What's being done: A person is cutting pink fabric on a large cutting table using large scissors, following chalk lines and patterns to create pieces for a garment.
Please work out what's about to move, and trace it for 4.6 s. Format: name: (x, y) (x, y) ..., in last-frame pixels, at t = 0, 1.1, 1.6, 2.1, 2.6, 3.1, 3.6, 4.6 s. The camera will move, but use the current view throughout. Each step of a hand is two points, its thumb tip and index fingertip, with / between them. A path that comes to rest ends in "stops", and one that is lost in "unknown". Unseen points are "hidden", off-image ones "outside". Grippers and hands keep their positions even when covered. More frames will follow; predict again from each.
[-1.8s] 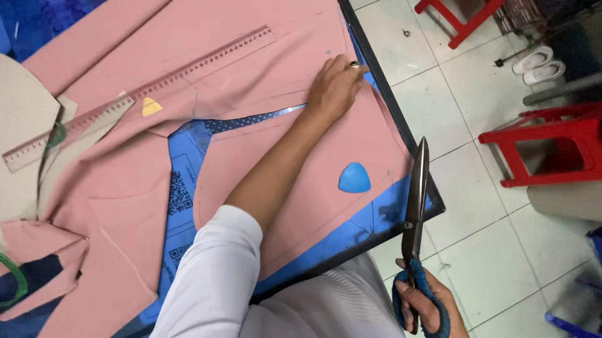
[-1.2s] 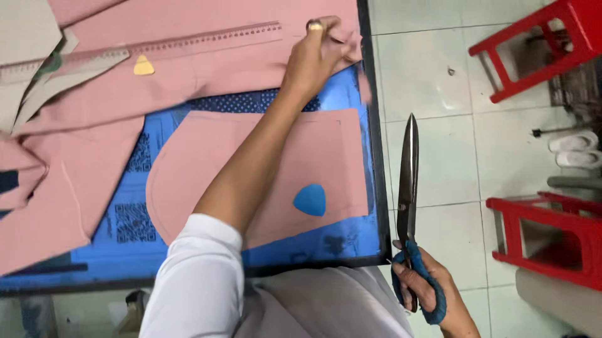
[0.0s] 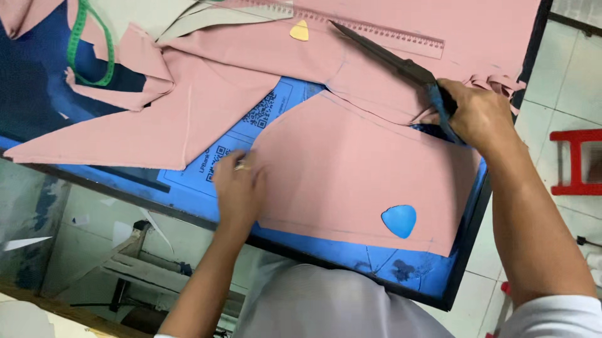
blue tailor's chalk: (399, 221) (398, 216) (378, 202) (378, 192) (351, 185) (340, 168) (368, 168) (458, 154)
clear plastic ruler: (339, 26) (339, 26) (339, 26) (339, 26) (339, 26) (300, 27) (203, 14) (310, 157)
cut pink sleeve piece: (362, 174) (357, 173) (351, 178) (341, 185) stops
left hand: (265, 170)/(256, 150) (261, 182)/(250, 151) (256, 185)/(239, 153) (280, 171)/(269, 151) (286, 5)/(287, 8) (297, 29)/(287, 16) outside (363, 153)/(368, 123)
right hand: (424, 121)/(438, 89) (393, 227)/(414, 207) (374, 203)/(378, 200) (371, 192)/(378, 188) (354, 182)/(356, 182) (336, 169)/(337, 169) (361, 171)/(364, 174) (461, 151)/(455, 157)

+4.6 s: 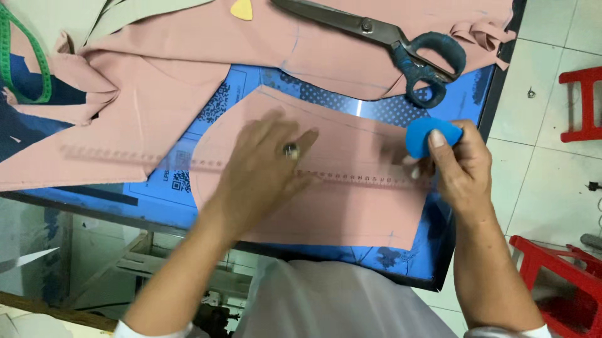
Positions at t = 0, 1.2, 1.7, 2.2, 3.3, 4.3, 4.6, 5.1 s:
blue tailor's chalk: (431, 136) (459, 122) (460, 133) (453, 132) (404, 120) (324, 96) (290, 84) (250, 70)
clear plastic ruler: (249, 171) (278, 131) (291, 132) (275, 121) (257, 109) (207, 90) (214, 90) (200, 83)
left hand: (312, 156)/(315, 120) (264, 130)/(248, 129) (273, 128)/(254, 132) (273, 119)/(246, 134) (252, 107)/(232, 113) (206, 84)/(191, 88) (201, 81)/(187, 82) (202, 74)/(178, 87)
right hand: (431, 135)/(427, 141) (460, 125)/(475, 100) (462, 140)/(460, 114) (455, 140)/(453, 115) (405, 128)/(405, 103) (326, 108)/(318, 82) (297, 94)/(286, 69) (254, 78)/(242, 56)

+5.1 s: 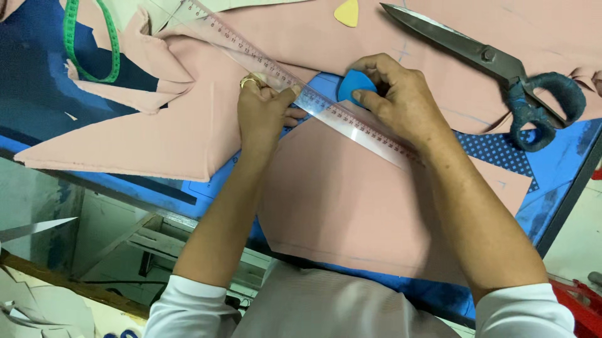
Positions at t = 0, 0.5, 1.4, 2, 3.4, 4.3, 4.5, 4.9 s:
blue tailor's chalk: (356, 87) (410, 168) (489, 322) (479, 310) (443, 300) (375, 288) (348, 285) (345, 282)
clear plastic ruler: (299, 94) (309, 92) (435, 256) (425, 261) (400, 259) (358, 253) (354, 254) (300, 248)
left hand: (299, 83)/(268, 93) (299, 96)/(280, 92) (444, 263)/(461, 250) (439, 268)/(473, 264) (401, 262)/(432, 254) (352, 255)/(382, 248) (351, 256)/(380, 250) (300, 248)/(331, 243)
right hand: (357, 96)/(351, 71) (417, 179)/(443, 149) (487, 328)/(505, 334) (480, 312)/(490, 316) (447, 299)/(461, 301) (379, 286)/(392, 288) (349, 282)/(362, 283) (347, 281)/(358, 282)

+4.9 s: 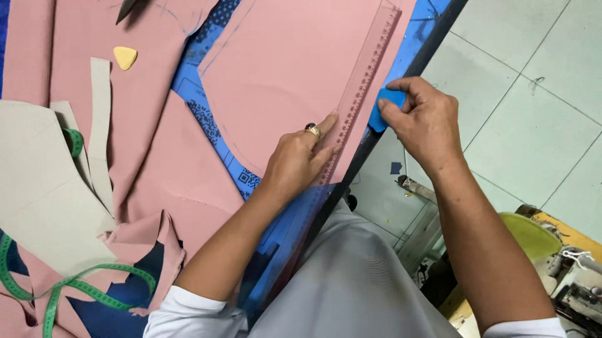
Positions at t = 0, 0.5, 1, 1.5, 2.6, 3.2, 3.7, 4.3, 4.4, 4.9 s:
blue tailor's chalk: (386, 108) (356, 175) (348, 191) (353, 182) outside outside outside outside outside outside
clear plastic ruler: (334, 150) (327, 156) (323, 172) (306, 191) outside outside outside outside outside outside
cut pink sleeve piece: (296, 75) (296, 75) (296, 75) (296, 75) (296, 75) (300, 59) (287, 91) (301, 58) (316, 51) (313, 71)
left hand: (333, 151)/(335, 115) (333, 152)/(334, 119) (324, 174)/(327, 141) (318, 175)/(320, 134) (359, 59)/(320, 25) outside (336, 49)/(337, 55) (374, 50)/(363, 34) (387, 84)/(388, 81) (302, 129)/(294, 106)
right hand: (385, 105)/(390, 92) (354, 170)/(359, 157) (349, 185)/(354, 170) (356, 190)/(356, 166) outside outside outside outside outside outside

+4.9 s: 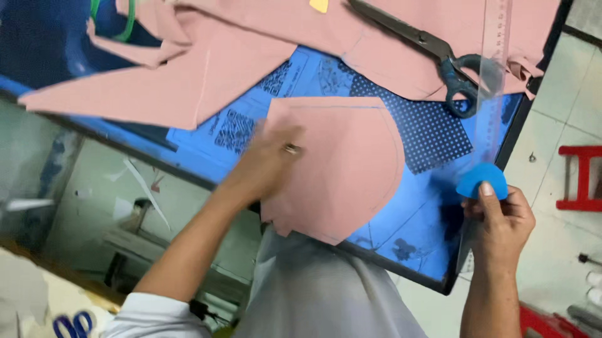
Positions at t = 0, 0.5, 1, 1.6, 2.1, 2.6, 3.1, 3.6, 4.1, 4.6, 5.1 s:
blue tailor's chalk: (482, 181) (396, 247) (342, 242) (346, 250) (355, 255) (397, 219) (365, 119) (355, 84) (346, 84) (366, 184) (386, 231)
clear plastic ruler: (487, 117) (414, 179) (332, 195) (333, 188) (331, 194) (334, 187) (332, 193) (332, 191) (332, 194) (332, 180) (332, 182)
cut pink sleeve piece: (331, 167) (309, 144) (301, 146) (301, 146) (301, 146) (301, 146) (301, 146) (295, 152) (292, 149) (300, 143) (300, 143)
left hand: (278, 165)/(296, 156) (311, 164)/(307, 119) (318, 128)/(313, 87) (321, 125)/(315, 88) (327, 147)/(318, 90) (328, 146)/(317, 86) (326, 146)/(319, 89) (314, 140)/(323, 100) (315, 141)/(317, 101) (330, 152)/(327, 73) (329, 149)/(324, 80)
right hand: (485, 185)/(484, 200) (401, 252)/(402, 256) (341, 247)/(341, 249) (344, 252)/(346, 252) (353, 261)/(356, 261) (397, 220)/(404, 222) (367, 118)/(374, 126) (355, 84)/(359, 82) (344, 85)/(347, 66) (360, 186)/(367, 171) (379, 242)/(392, 219)

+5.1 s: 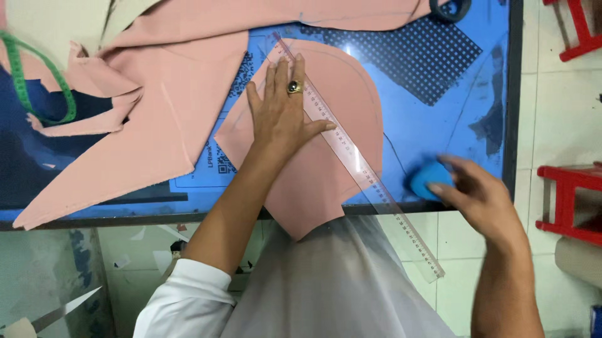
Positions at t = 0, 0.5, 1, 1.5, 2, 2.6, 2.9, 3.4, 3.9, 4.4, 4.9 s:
blue tailor's chalk: (430, 179) (432, 220) (458, 171) (467, 158) (462, 159) (484, 206) (471, 221) (455, 236) (435, 247) (399, 246) (406, 257)
clear plastic ruler: (354, 158) (385, 146) (441, 85) (453, 78) (441, 77) (488, 121) (466, 133) (452, 156) (427, 160) (389, 149) (390, 156)
cut pink sleeve piece: (303, 136) (304, 140) (300, 114) (309, 130) (277, 140) (316, 122) (314, 123) (315, 131) (323, 130) stops
left hand: (335, 125)/(298, 57) (295, 90)/(274, 58) (290, 123)/(256, 105) (310, 131)/(296, 89) (302, 135)/(274, 137) (385, 127)/(369, 90) (363, 144)/(344, 95) (365, 153)/(349, 103) (386, 149)/(382, 147) (400, 132)/(400, 97) (390, 130)/(389, 86)
right hand: (428, 193)/(431, 165) (433, 224)/(435, 217) (467, 171)/(467, 169) (474, 157)/(475, 157) (469, 156)/(469, 154) (491, 205)/(489, 202) (480, 222)/(477, 217) (464, 239)/(464, 237) (434, 249)/(433, 248) (404, 250)/(405, 244) (410, 260)/(409, 256)

